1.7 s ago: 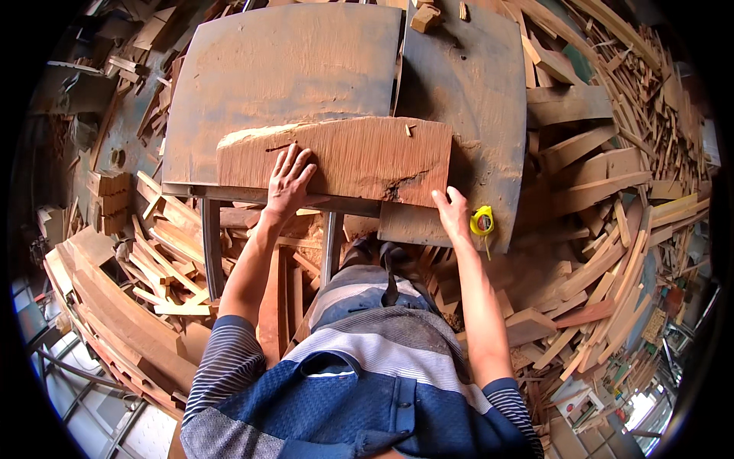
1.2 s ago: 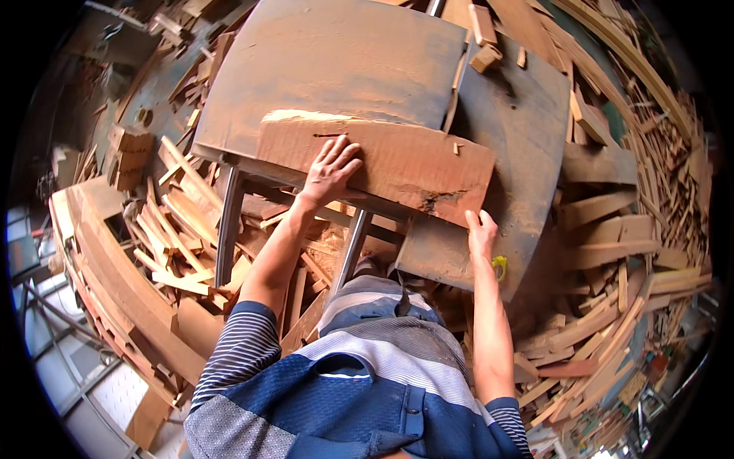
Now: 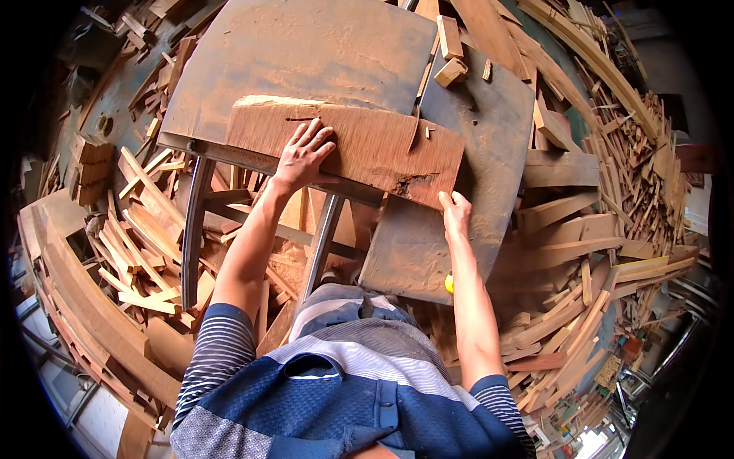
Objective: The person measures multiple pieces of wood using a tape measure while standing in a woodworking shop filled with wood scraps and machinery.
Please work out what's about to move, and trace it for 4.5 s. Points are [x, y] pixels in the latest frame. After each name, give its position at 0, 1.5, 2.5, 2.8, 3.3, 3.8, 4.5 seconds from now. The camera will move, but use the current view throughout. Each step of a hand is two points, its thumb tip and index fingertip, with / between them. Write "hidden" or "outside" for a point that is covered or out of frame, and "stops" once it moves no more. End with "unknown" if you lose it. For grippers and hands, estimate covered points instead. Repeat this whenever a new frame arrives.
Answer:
long wooden slab with a dark slit mark: [342, 147] [328, 102] [320, 131] [303, 169] [290, 202] [274, 206] [274, 206]
square wood offcut with a dark knot: [434, 164] [433, 139] [451, 200] [454, 197] [430, 231] [438, 268] [326, 250]
sliding metal saw table: [304, 63] [320, 27] [316, 53] [301, 84] [290, 115] [282, 122] [282, 122]
left hand: [335, 178]/[333, 144] [342, 135]/[343, 99] [327, 135]/[317, 94] [309, 184]/[300, 138] [307, 225]/[299, 194] [428, 283]/[436, 287] [277, 252]/[327, 243]
right hand: [441, 192]/[447, 202] [444, 166]/[450, 176] [456, 227]/[459, 226] [459, 223]/[461, 224] [433, 258]/[439, 258] [418, 305]/[426, 310] [427, 316]/[428, 314]

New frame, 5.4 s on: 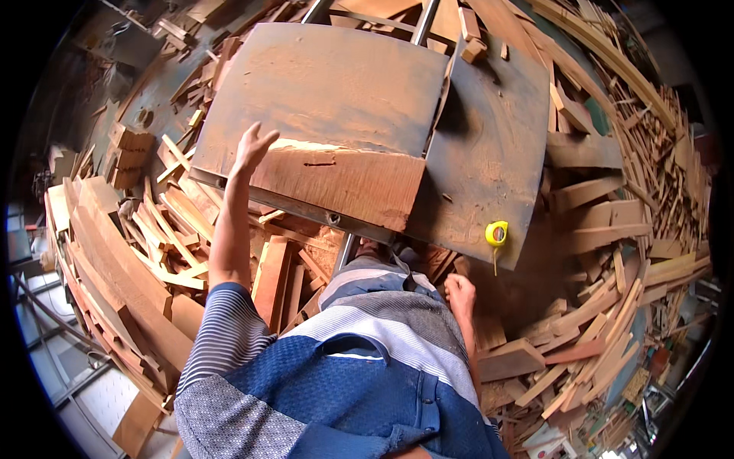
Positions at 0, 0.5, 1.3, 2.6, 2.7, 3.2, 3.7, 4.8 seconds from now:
long wooden slab with a dark slit mark: [335, 181] [341, 181] [358, 192] [443, 349] [437, 354] [406, 371] [398, 363] [415, 343]
left hand: [275, 131]/[259, 124] [279, 159]/[265, 159] [273, 159]/[282, 157] [484, 283]/[481, 280] [479, 289]/[475, 286] [418, 305]/[413, 296] [393, 265]/[389, 251] [439, 310]/[442, 299]
right hand: [448, 280]/[447, 276] [405, 216]/[408, 215] [438, 216]/[437, 217] [422, 410]/[421, 397] [418, 414]/[417, 403] [402, 380]/[394, 383] [393, 371]/[384, 377] [415, 359]/[415, 366]

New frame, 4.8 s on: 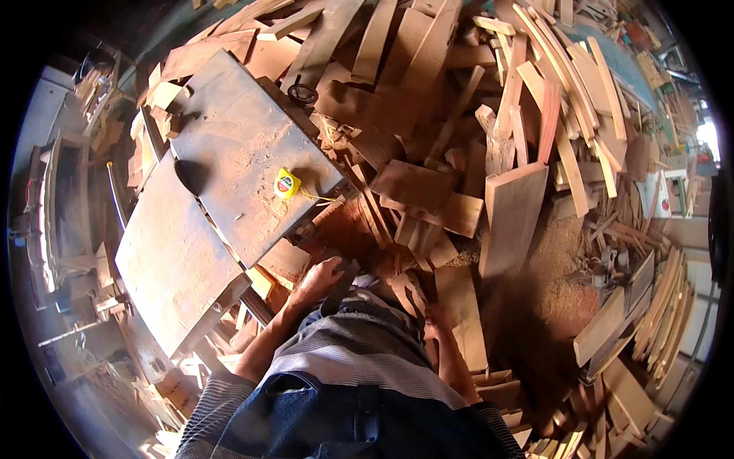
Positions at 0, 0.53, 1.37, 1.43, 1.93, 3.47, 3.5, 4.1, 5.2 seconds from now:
yellow tape measure: [286, 184] [286, 184] [295, 185] [295, 185] [294, 185] [298, 146] [299, 146] [294, 151] [308, 279]
thick wooden slab with a rough edge: [350, 106] [350, 106] [350, 106] [350, 106] [350, 106] [348, 112] [350, 109] [393, 107] [303, 175]
left hand: [343, 274]/[341, 262] [322, 204]/[316, 185] [306, 191]/[300, 174] [305, 192]/[299, 174] [302, 188]/[296, 172] [316, 174]/[306, 143] [316, 174]/[306, 145] [312, 164]/[301, 152] [296, 261]/[309, 260]
right hand: [424, 308]/[429, 312] [420, 295]/[423, 292] [419, 289]/[424, 288] [419, 290]/[423, 288] [419, 295]/[421, 294] [357, 106]/[377, 99] [354, 106]/[376, 98] [407, 112]/[424, 76] [343, 227]/[333, 215]

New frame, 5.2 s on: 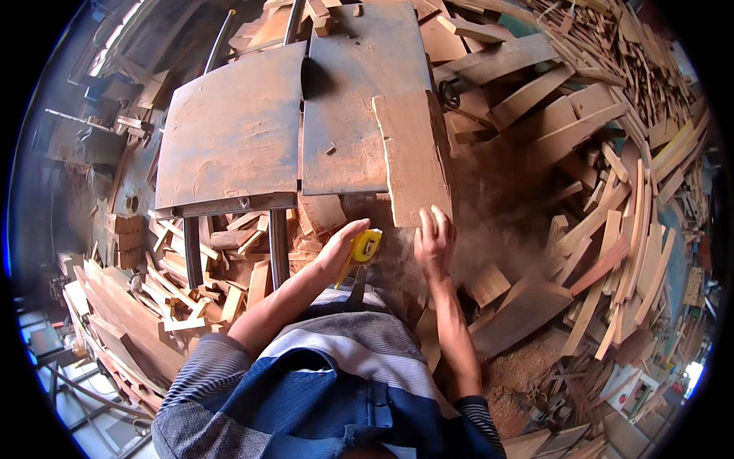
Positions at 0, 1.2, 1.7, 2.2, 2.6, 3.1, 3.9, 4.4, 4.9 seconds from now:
yellow tape measure: [366, 246] [419, 261] [419, 263] [411, 281] [410, 274] [396, 225] [351, 186] [354, 182] [366, 164]
thick wooden slab with a rough edge: [413, 158] [420, 164] [420, 164] [420, 164] [420, 164] [420, 164] [414, 163] [416, 166] [445, 255]
left hand: [365, 223]/[374, 230] [413, 248]/[412, 252] [404, 178]/[407, 178] [390, 99]/[389, 98] [389, 99]/[387, 98] [396, 204]/[399, 202] [364, 181]/[362, 183] [365, 187]/[360, 185] [378, 175]/[372, 171]
right hand: [421, 227]/[424, 213] [404, 261]/[428, 243] [409, 263]/[425, 249] [407, 284]/[419, 275] [405, 271]/[416, 261] [383, 217]/[407, 209] [432, 219]/[432, 220] [430, 223]/[431, 220] [452, 324]/[454, 315]

